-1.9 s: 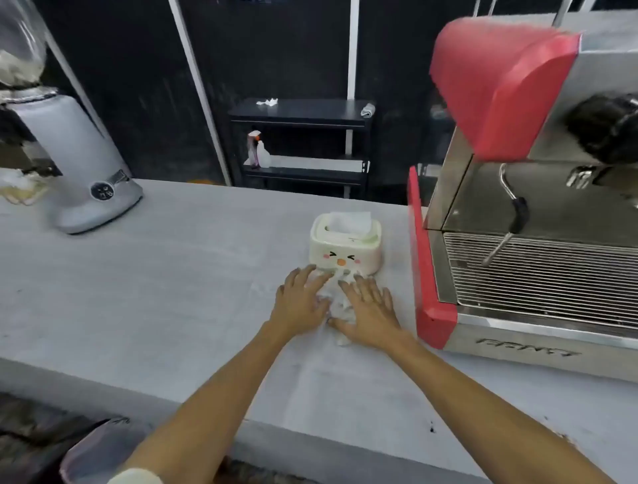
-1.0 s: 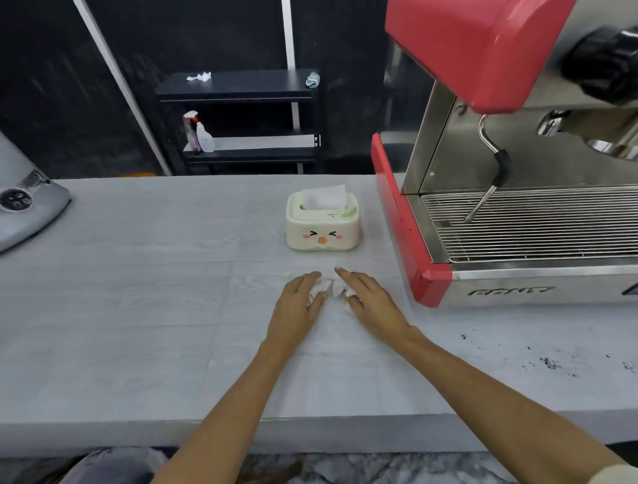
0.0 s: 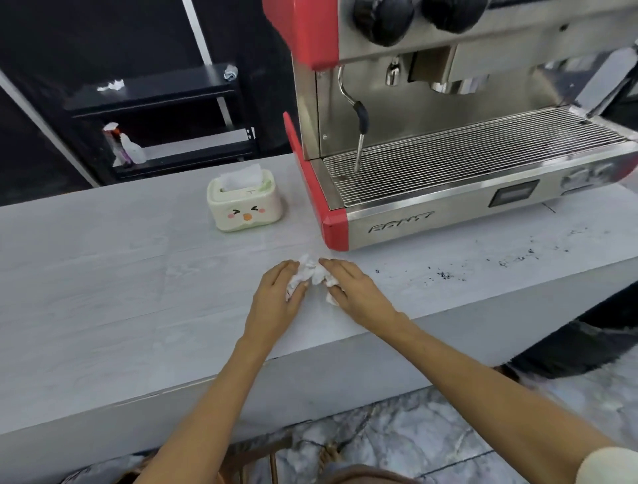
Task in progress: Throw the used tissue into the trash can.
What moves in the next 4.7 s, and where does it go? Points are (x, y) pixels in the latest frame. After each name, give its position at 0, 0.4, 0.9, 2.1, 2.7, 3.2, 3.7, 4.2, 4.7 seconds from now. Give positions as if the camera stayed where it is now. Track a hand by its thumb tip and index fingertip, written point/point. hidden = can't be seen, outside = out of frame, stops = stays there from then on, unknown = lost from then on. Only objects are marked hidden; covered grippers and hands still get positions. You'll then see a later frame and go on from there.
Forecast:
crumpled white tissue: (312, 275) (400, 274) (542, 276) outside outside outside (627, 300) (570, 312) (575, 319)
left hand: (302, 286)/(294, 267) (391, 286)/(385, 268) (535, 285)/(525, 267) outside outside outside outside/(634, 285) (589, 301)/(575, 297) (596, 305)/(580, 299)
right hand: (333, 284)/(324, 259) (427, 287)/(424, 262) (578, 291)/(582, 264) outside outside outside outside (601, 300)/(597, 292) (608, 305)/(608, 296)

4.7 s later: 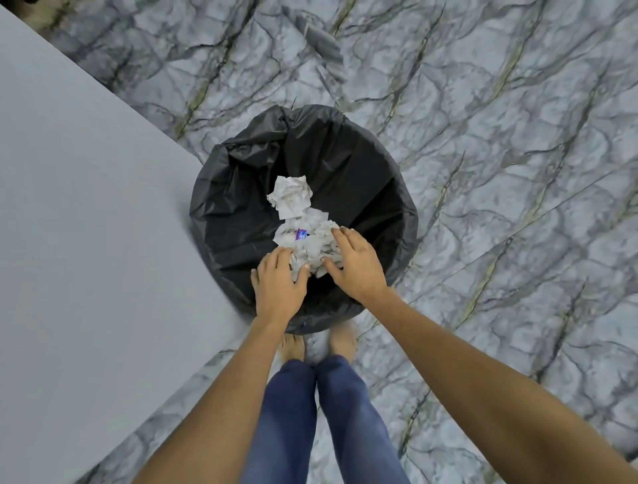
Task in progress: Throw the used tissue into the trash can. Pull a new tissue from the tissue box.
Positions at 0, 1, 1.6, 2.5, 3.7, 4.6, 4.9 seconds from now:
left hand: (305, 267)/(292, 252) (293, 306)/(239, 215) unknown
right hand: (325, 260)/(337, 232) (360, 309)/(401, 180) unknown

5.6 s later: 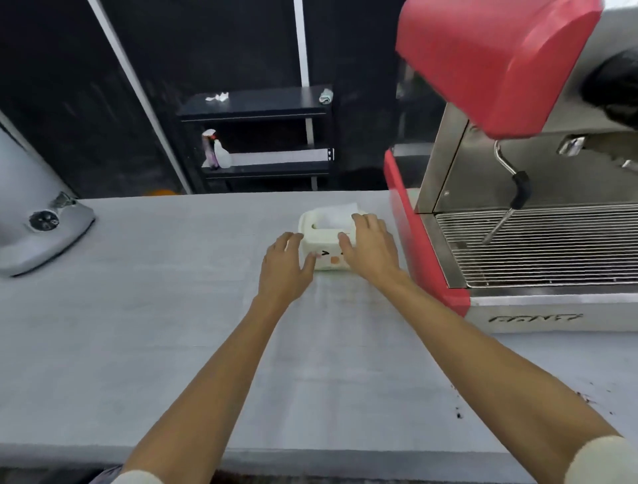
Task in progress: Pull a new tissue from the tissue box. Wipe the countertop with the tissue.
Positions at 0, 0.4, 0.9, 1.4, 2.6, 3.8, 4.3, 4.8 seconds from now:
flat white tissue sheet: (336, 216) (336, 216) (333, 217) (324, 214) (421, 395) (469, 386) (452, 395) (454, 395)
left hand: (312, 255)/(300, 238) (318, 233)/(309, 219) (318, 235)/(310, 222) (320, 239)/(310, 223) (372, 373)/(365, 349) (391, 391)/(377, 361) (401, 386)/(384, 357) (410, 382)/(397, 352)
right hand: (344, 234)/(356, 220) (348, 204)/(363, 199) (350, 209)/(349, 207) (340, 206)/(338, 209) (415, 370)/(408, 350) (475, 407)/(459, 382) (459, 418)/(444, 389) (450, 410)/(448, 382)

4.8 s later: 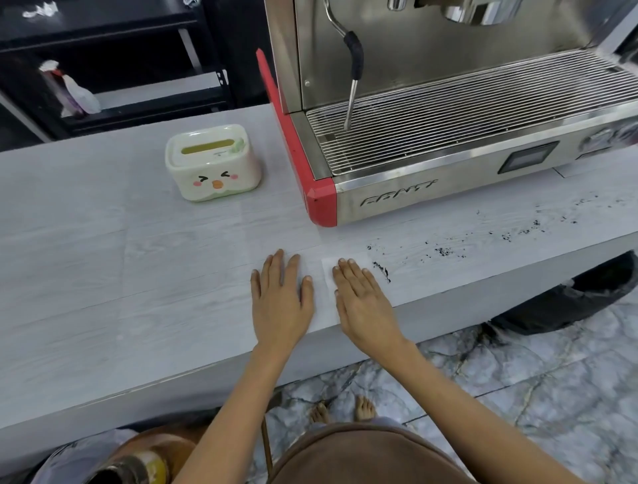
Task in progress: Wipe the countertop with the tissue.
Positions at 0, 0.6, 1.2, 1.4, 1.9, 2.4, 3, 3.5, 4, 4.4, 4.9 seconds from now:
flat white tissue sheet: (345, 279) (388, 268) (359, 267) (358, 260) (389, 260) (378, 238) (384, 258) (375, 272) (399, 265) (393, 266) (396, 259)
left hand: (304, 279)/(292, 257) (305, 279)/(293, 258) (324, 274)/(312, 251) (327, 268)/(318, 246) (328, 269)/(319, 246) (329, 269)/(320, 247) (329, 269)/(319, 246) (330, 269)/(320, 246) (331, 269)/(320, 245) (330, 270)/(319, 247) (355, 270)/(346, 248)
right hand: (341, 292)/(339, 270) (393, 284)/(381, 263) (350, 279)/(353, 259) (351, 270)/(352, 252) (395, 280)/(385, 256) (382, 256)/(370, 236) (386, 266)/(378, 255) (372, 284)/(365, 266) (411, 277)/(393, 252) (391, 271)/(390, 254) (384, 272)/(387, 253)

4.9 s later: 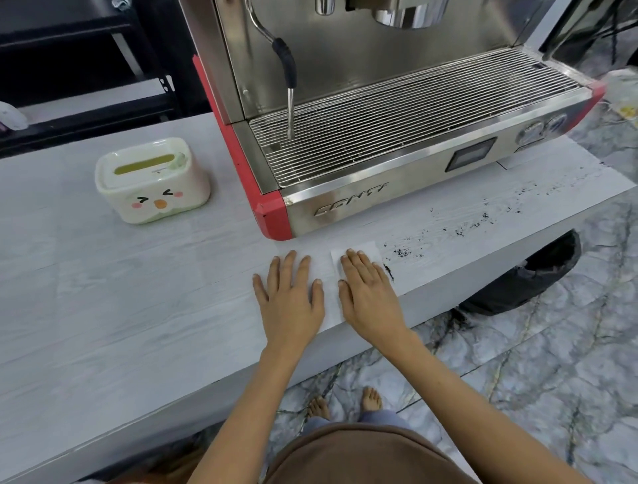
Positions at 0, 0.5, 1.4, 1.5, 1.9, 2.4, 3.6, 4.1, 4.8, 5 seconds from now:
flat white tissue sheet: (356, 265) (363, 259) (395, 246) (397, 244) (372, 265) (405, 249) (393, 240) (422, 240) (404, 251) (398, 251)
left hand: (316, 282)/(305, 259) (317, 279)/(307, 256) (319, 280)/(307, 257) (321, 280)/(306, 257) (335, 278)/(322, 255) (359, 270)/(342, 247) stops
right hand: (344, 281)/(347, 260) (356, 277)/(354, 256) (396, 255)/(386, 242) (398, 251)/(389, 239) (372, 282)/(362, 266) (405, 263)/(393, 248) (388, 257)/(384, 243) (431, 262)/(414, 234) (406, 259)/(399, 242) (393, 265)/(392, 246)

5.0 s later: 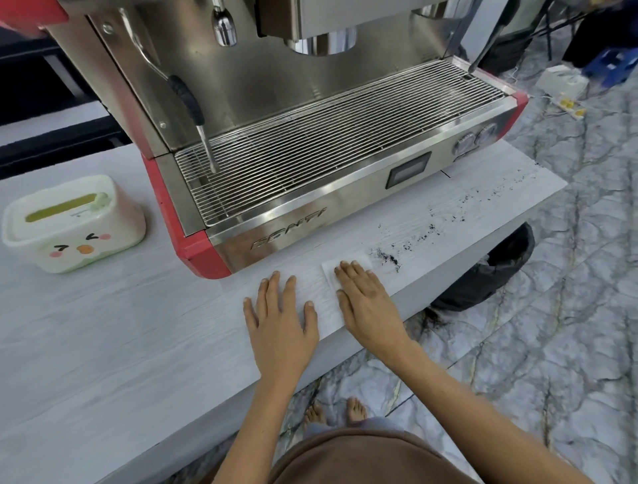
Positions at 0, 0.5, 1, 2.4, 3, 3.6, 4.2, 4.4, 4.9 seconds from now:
flat white tissue sheet: (346, 275) (364, 261) (385, 249) (390, 245) (377, 250) (396, 233) (387, 248) (383, 246) (398, 241)
left hand: (305, 304)/(289, 281) (333, 290)/(318, 265) (350, 282)/(333, 259) (350, 281)/(334, 260) (350, 273)/(334, 255) stops
right hand: (341, 291)/(341, 270) (364, 279)/(357, 261) (390, 266)/(378, 248) (400, 271)/(385, 242) (384, 269)/(368, 249) (396, 251)/(388, 224) (389, 254)/(383, 235) (379, 258)/(378, 239) (395, 252)/(391, 239)

